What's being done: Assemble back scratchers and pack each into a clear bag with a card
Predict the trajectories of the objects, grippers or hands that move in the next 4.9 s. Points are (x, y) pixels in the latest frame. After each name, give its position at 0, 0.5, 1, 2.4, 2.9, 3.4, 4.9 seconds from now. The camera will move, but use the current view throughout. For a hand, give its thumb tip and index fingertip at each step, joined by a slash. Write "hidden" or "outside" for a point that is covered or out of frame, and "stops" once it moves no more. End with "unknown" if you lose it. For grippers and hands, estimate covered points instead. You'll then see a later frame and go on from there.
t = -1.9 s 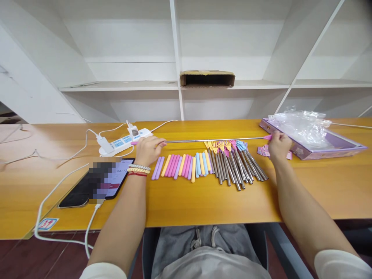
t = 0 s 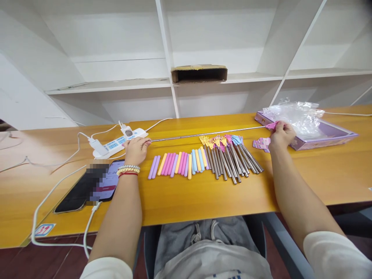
pink-claw telescopic back scratcher: (205, 134) (203, 135) (196, 137) (196, 136) (204, 134) (197, 137) (182, 140)
pink handle sleeve: (135, 143) (133, 143) (147, 144) (147, 143) (137, 142) (153, 146) (187, 158)
left hand: (149, 142)/(151, 142) (147, 142)/(149, 142) (163, 142)/(164, 142) (163, 141)/(164, 142) (150, 141)/(151, 141) (167, 143)/(168, 143) (181, 137)/(185, 140)

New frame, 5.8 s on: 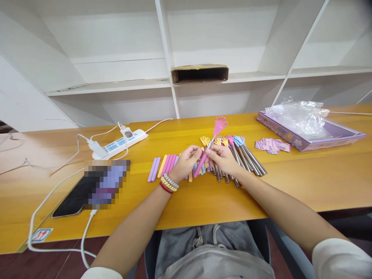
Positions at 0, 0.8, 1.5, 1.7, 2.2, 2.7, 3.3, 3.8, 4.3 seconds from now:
pink-claw telescopic back scratcher: (211, 143) (223, 156) (219, 163) (218, 165) (218, 174) (219, 157) (220, 162) (222, 160) (219, 168)
left hand: (203, 152)/(203, 154) (203, 159)/(206, 154) (209, 164)/(201, 165) (207, 167)/(199, 168) (208, 180)/(197, 181) (211, 168)/(203, 164) (213, 167)/(204, 167) (214, 168)/(200, 170) (213, 177)/(199, 171)
right hand: (206, 152)/(207, 158) (210, 151)/(217, 164) (203, 160)/(207, 171) (204, 163)/(212, 174) (203, 171)/(215, 178) (202, 161)/(213, 169) (204, 159)/(214, 170) (208, 158)/(217, 172) (205, 166)/(214, 175)

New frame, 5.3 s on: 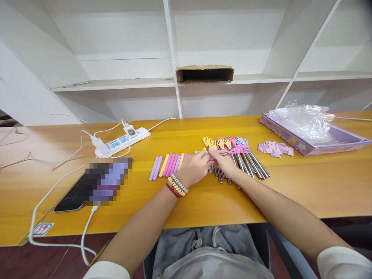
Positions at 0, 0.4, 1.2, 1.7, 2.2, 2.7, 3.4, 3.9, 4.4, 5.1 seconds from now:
pink-claw telescopic back scratcher: (223, 154) (224, 154) (226, 159) (228, 160) (230, 158) (233, 157) (258, 140) (244, 144) (241, 146) (229, 150)
pink handle sleeve: (207, 160) (208, 162) (207, 165) (207, 164) (206, 163) (189, 159) (170, 147) (184, 153) (185, 163) hidden
left hand: (212, 161)/(209, 160) (216, 164)/(216, 161) (223, 168)/(218, 163) (224, 171)/(211, 165) (226, 169)/(206, 168) (215, 165)/(197, 167) (178, 141)/(177, 148) (194, 151)/(191, 149) (193, 150)/(189, 150) (208, 160)/(207, 158)
right hand: (209, 150)/(211, 163) (210, 148)/(211, 162) (209, 156)/(212, 168) (211, 156)/(212, 169) (211, 154)/(214, 167) (217, 152)/(230, 164) (247, 131)/(255, 146) (233, 136)/(241, 148) (229, 139)/(238, 152) (222, 143)/(230, 154)

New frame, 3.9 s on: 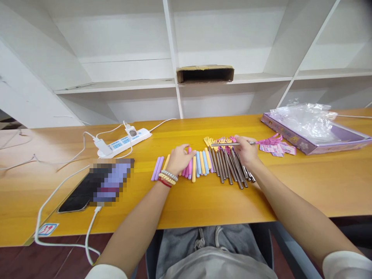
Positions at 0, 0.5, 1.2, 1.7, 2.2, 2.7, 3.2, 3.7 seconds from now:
pink-claw telescopic back scratcher: (245, 143) (242, 145) (231, 150) (222, 148) (220, 152) (218, 142) (223, 148) (236, 144)
pink handle sleeve: (185, 153) (187, 163) hidden hidden hidden hidden hidden hidden
left hand: (196, 151)/(192, 149) (194, 150)/(191, 150) (210, 160)/(208, 158) (201, 155)/(202, 156) (199, 158)/(198, 163) (201, 153)/(200, 158) (214, 166)/(207, 169) (214, 165)/(209, 166)
right hand: (234, 136)/(242, 147) (230, 139)/(239, 151) (224, 142)/(232, 154) (256, 126)/(242, 136) (239, 133)/(239, 146) (238, 133)/(239, 128) (229, 137)/(229, 138) (236, 132)/(237, 139)

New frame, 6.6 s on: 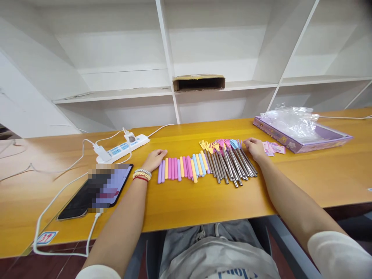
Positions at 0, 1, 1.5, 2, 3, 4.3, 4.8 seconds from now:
left hand: (167, 152)/(167, 155) (169, 154)/(167, 157) (169, 155)/(168, 157) (169, 155)/(168, 157) (169, 155)/(168, 157) (187, 159)/(185, 162) (183, 157)/(180, 166)

